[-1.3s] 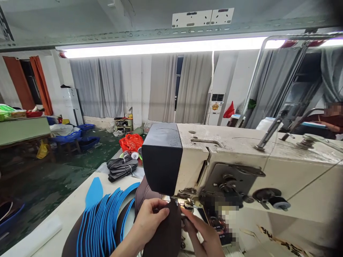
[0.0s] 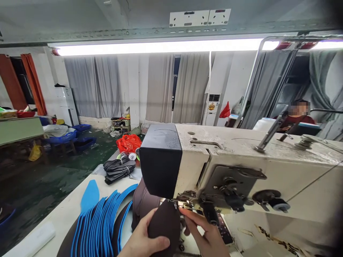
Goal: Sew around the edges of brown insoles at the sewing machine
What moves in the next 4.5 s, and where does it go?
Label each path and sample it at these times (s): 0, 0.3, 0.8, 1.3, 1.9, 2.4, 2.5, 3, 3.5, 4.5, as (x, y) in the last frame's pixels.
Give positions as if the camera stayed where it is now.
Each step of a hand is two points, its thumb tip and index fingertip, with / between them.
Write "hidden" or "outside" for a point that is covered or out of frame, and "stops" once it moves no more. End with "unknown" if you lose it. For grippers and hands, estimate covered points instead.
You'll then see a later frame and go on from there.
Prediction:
brown insole with blue underside: (165, 227) (164, 223) (166, 216) (166, 214) (149, 213) (144, 229) (155, 242) (169, 243) (168, 232) (166, 219)
left hand: (171, 241)/(170, 212) (172, 223)/(169, 204) (177, 225)/(168, 207) (171, 222)/(170, 201) (174, 216)/(166, 220) (170, 211)/(170, 205) (173, 218)/(173, 209) (178, 227)/(171, 215) (170, 241)/(166, 222) (175, 217)/(166, 200)

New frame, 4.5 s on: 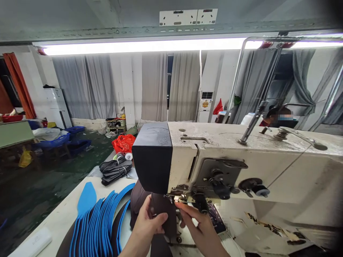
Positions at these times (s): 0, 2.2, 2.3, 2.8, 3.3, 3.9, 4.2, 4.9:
brown insole with blue underside: (162, 213) (142, 198) stops
brown insole with blue underside: hidden (164, 232) (163, 230) (164, 225) (162, 221) (163, 214) (164, 214) (158, 202)
left hand: (170, 210)/(162, 196) (171, 213)/(169, 200) (172, 212)/(173, 201) (169, 236)/(165, 216) (164, 232)/(161, 209) (170, 221)/(162, 207) (172, 220)/(166, 210) (168, 202)/(163, 193)
right hand: (183, 211)/(174, 204) (183, 225)/(179, 210) (182, 219)/(175, 206) (183, 211)/(175, 203) (183, 211)/(176, 204) (183, 210)/(176, 204) (183, 211)/(178, 204) (183, 210)/(174, 202)

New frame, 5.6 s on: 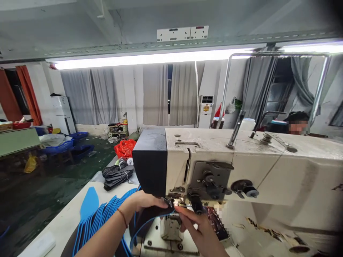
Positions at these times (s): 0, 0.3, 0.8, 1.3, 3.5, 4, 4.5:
brown insole with blue underside: (147, 216) (153, 229) (165, 226) (163, 224) (145, 198) (148, 202) (148, 202)
large stack of brown and blue insoles: (96, 225) (96, 225) (96, 225) (96, 225) (96, 225) (78, 248) (85, 240)
left hand: (166, 208)/(167, 201) (170, 211)/(170, 212) (173, 218)/(171, 209) (166, 233)/(162, 213) (159, 199)/(157, 188) (105, 217)/(103, 206) (81, 239)/(70, 236)

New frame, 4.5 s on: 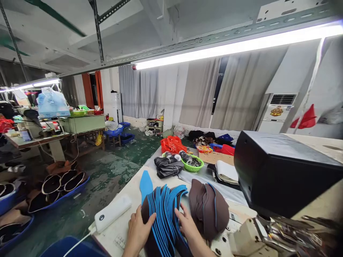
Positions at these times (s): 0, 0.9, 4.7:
large stack of brown and blue insoles: (163, 218) (158, 213) (211, 199)
pile of stitched brown insoles: (208, 210) (208, 210) outside
left hand: (152, 213)/(140, 206) (152, 213)/(138, 201) (205, 226)/(196, 183)
right hand: (174, 208)/(173, 202) (172, 211)/(170, 200) outside/(228, 239)

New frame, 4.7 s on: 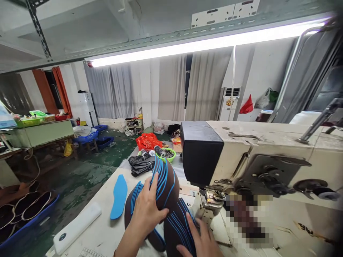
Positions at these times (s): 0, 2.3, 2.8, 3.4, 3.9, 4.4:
large stack of brown and blue insoles: (163, 184) outside outside outside outside (131, 252)
pile of stitched brown insoles: (180, 230) (174, 242) stops
left hand: (163, 208)/(156, 174) outside/(115, 229) outside/(112, 235) outside/(115, 222) outside/(120, 233) outside/(119, 218)
right hand: (186, 240)/(185, 212) outside/(145, 250) outside/(153, 247) outside/(154, 230) outside/(145, 249) outside

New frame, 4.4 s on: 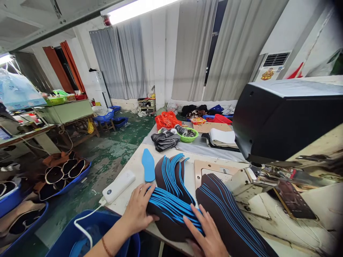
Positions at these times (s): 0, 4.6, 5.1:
large stack of brown and blue insoles: (171, 213) (167, 180) (167, 180)
left hand: (155, 219)/(156, 185) (187, 182)/(187, 173) (240, 202)/(224, 183)

